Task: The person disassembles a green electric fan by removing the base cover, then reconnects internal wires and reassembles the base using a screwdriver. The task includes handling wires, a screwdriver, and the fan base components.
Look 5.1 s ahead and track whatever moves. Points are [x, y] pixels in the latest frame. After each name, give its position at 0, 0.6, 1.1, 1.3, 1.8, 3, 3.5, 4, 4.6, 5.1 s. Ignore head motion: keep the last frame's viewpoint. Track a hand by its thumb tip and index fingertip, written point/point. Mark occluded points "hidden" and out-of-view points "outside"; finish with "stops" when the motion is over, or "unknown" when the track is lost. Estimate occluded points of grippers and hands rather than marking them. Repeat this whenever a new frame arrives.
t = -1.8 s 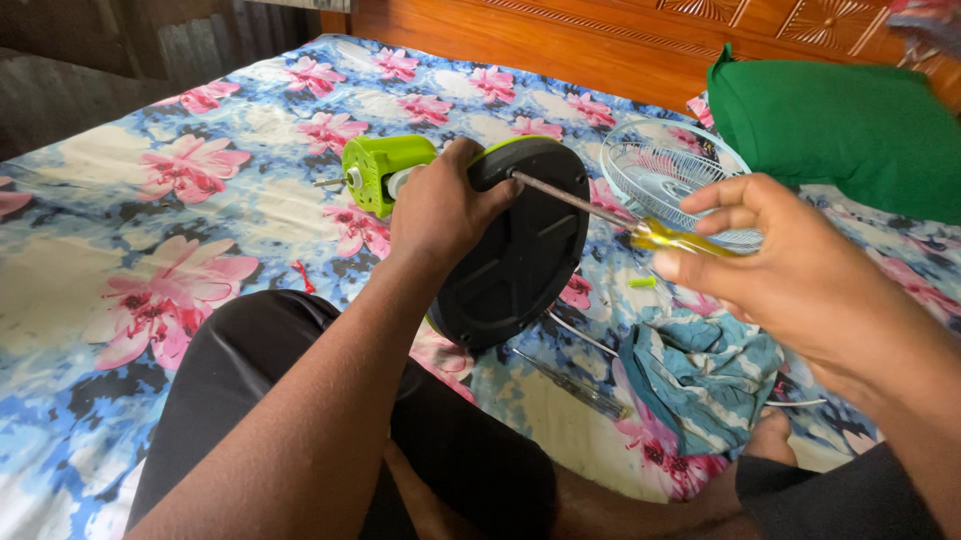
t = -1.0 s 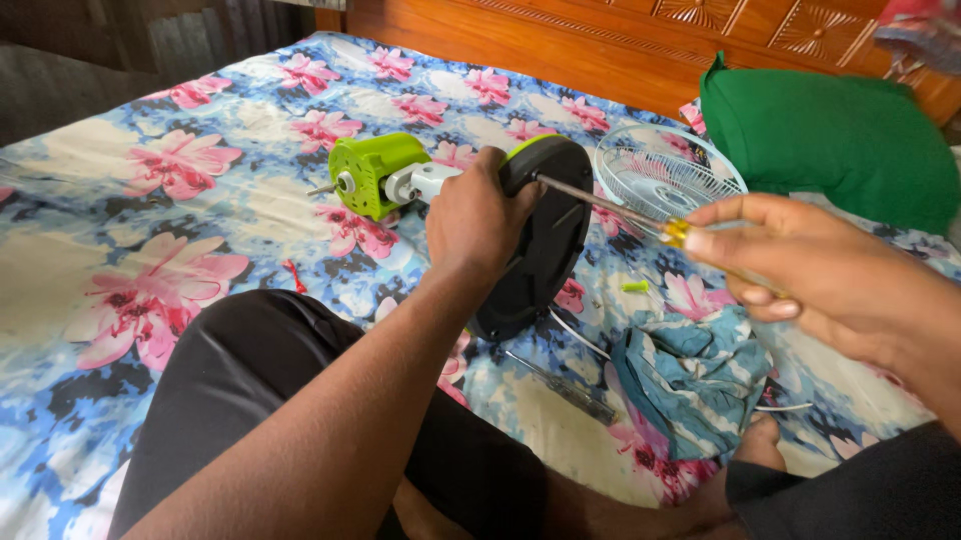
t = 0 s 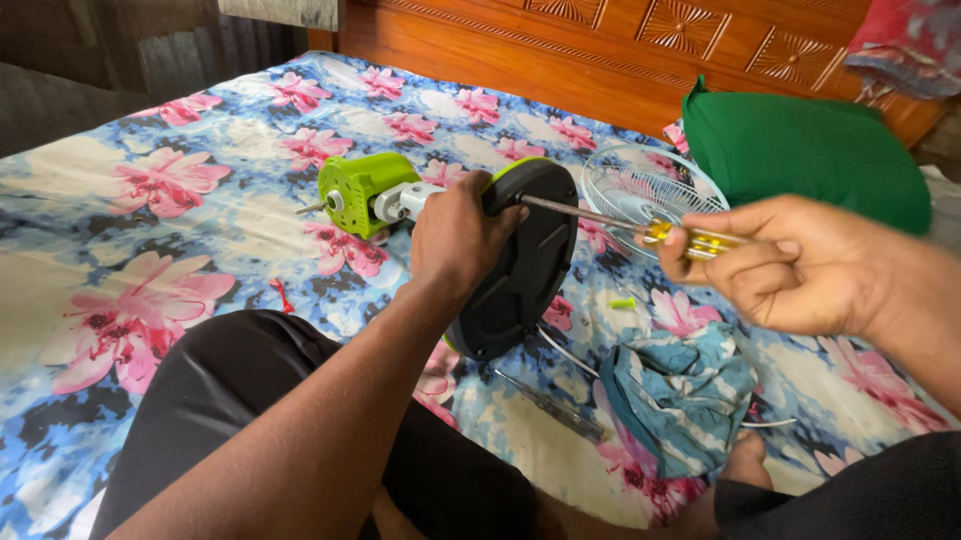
yellow-handled screwdriver: [655, 231] [667, 266] [646, 257] [650, 250] [655, 225] [653, 233] [647, 240] [664, 270] [647, 352] [667, 376]
slim clear-handled screwdriver: [554, 407] [554, 407] [554, 407] [554, 407] [554, 407] [554, 407] [554, 407] [554, 407] [554, 407] [580, 314]
right hand: [691, 194]/[668, 232] [683, 287]/[673, 256] [653, 284]/[644, 251] [648, 277]/[644, 239] [658, 245]/[658, 212] [677, 247]/[670, 227] [673, 259]/[655, 237] [688, 252]/[660, 271] [638, 351]/[630, 326] [585, 336]/[586, 338]

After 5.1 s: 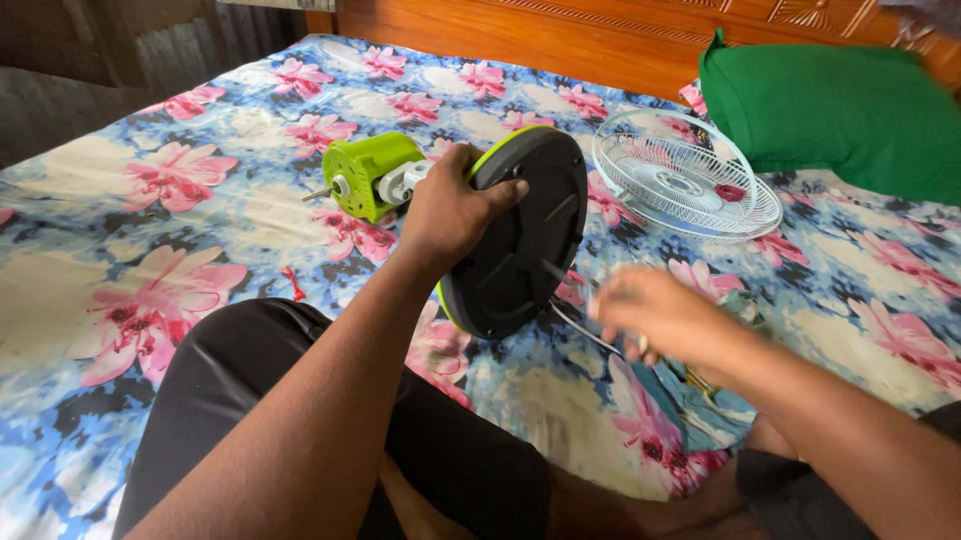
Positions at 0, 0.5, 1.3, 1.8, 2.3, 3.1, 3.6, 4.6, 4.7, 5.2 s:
slim clear-handled screwdriver: [592, 293] [584, 188] [582, 193] [581, 191] [590, 192] [592, 195] [586, 200] [584, 194] [583, 193] [576, 172]
right hand: [598, 314]/[599, 317] [606, 198]/[609, 209] [599, 201]/[605, 209] [596, 203]/[602, 206] [608, 202]/[615, 210] [598, 190]/[593, 207] [596, 195]/[589, 213] [599, 192]/[598, 211] [597, 193]/[597, 211] [592, 177]/[594, 183]

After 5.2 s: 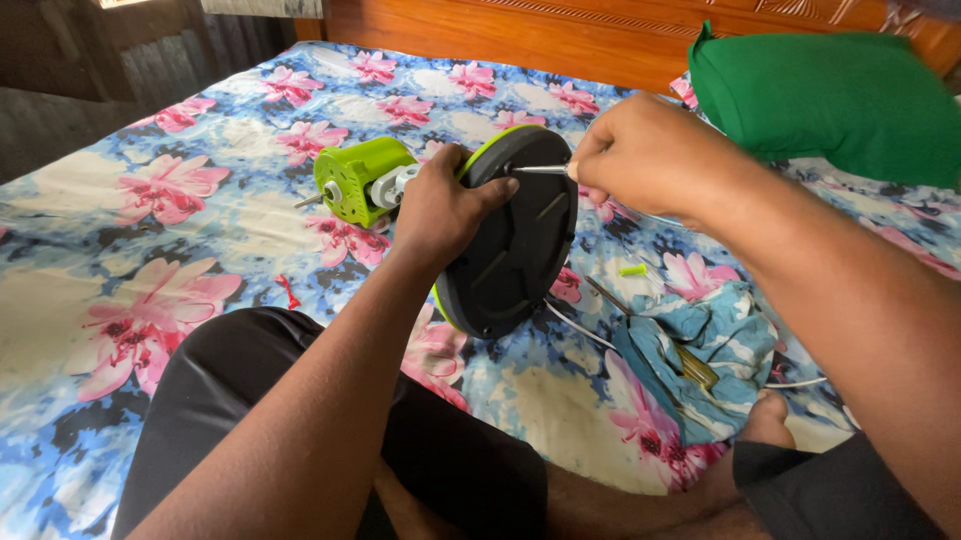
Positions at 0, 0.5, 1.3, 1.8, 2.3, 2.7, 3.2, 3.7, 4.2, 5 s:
green electric fan with black base: [495, 231] [493, 232] [501, 224] [508, 226] [508, 222] [507, 222] [497, 226] [477, 156] [549, 185] [540, 175]
slim clear-handled screwdriver: [560, 170] [569, 182] [581, 179] [596, 177] [582, 164] [589, 166] [612, 186] [611, 283] [648, 348] [670, 348]
left hand: [513, 187]/[473, 174] [509, 188]/[472, 173] [512, 185]/[473, 172] [515, 191]/[484, 147] [526, 172]/[529, 142] [525, 170]/[524, 138] [518, 201]/[506, 169] [535, 237]/[529, 182] [602, 353]/[618, 273] [595, 322]/[616, 261]
right hand: [578, 174]/[581, 179] [579, 196]/[578, 175] [579, 184]/[569, 186] [588, 155]/[583, 177] [587, 175]/[580, 165] [590, 177]/[583, 169] [589, 166]/[582, 180] [585, 252]/[566, 249] [627, 317]/[611, 312] [658, 325]/[642, 314]

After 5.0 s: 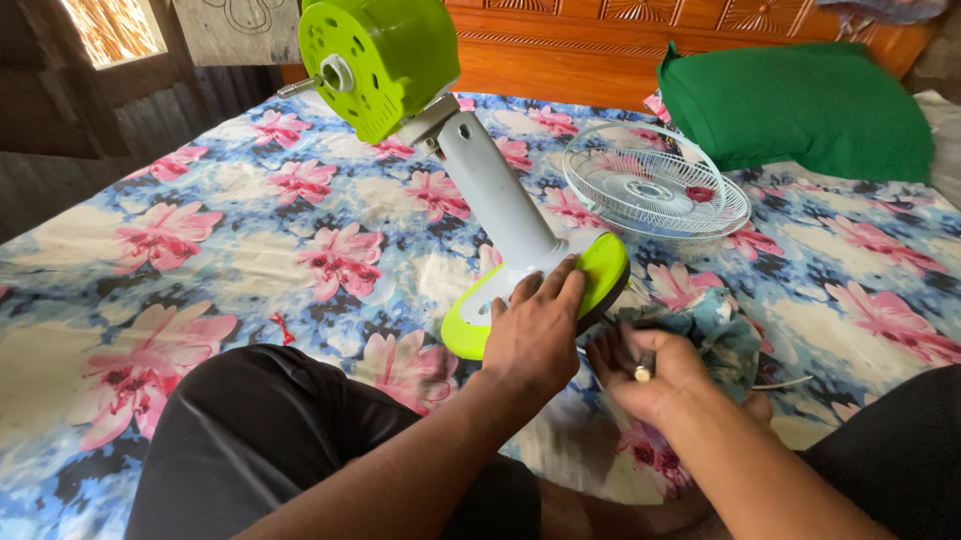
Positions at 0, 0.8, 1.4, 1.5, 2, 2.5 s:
green electric fan with black base: [499, 204] [469, 187] [441, 230] [431, 235] stops
yellow-handled screwdriver: hidden [635, 326] [653, 299] [655, 267] [529, 239] [517, 197]
slim clear-handled screwdriver: [638, 357] [576, 394] stops
left hand: [564, 339]/[578, 279] [548, 301]/[544, 244] [449, 233]/[423, 199] [436, 228]/[407, 202] [431, 213]/[399, 200] [432, 211]/[399, 196]
right hand: [631, 335]/[616, 325] [639, 329]/[638, 329] [653, 310]/[668, 321] [654, 276]/[660, 283] [546, 263]/[540, 234] [547, 222]/[538, 185]

